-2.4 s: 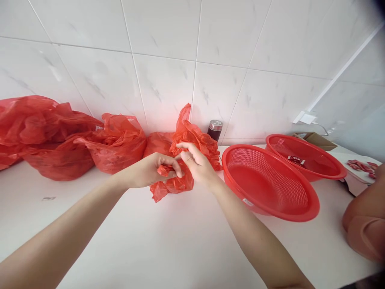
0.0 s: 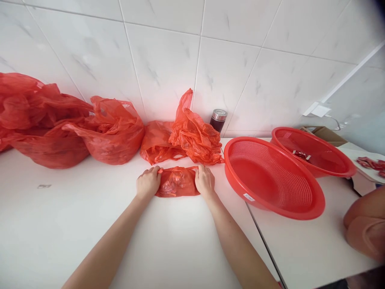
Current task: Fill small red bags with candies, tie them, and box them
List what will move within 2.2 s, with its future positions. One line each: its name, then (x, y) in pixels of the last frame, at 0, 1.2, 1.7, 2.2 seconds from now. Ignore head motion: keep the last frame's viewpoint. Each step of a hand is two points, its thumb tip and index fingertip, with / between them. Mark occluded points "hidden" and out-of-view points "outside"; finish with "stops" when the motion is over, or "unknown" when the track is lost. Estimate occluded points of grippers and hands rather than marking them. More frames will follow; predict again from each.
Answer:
small red plastic bag of candies: (177, 181) (141, 196) (93, 196) (19, 196)
left hand: (159, 171)/(160, 172) (148, 177)/(140, 183) unknown
right hand: (200, 170)/(197, 170) (198, 168)/(201, 159) (198, 169)/(196, 167) (201, 149)/(200, 142)

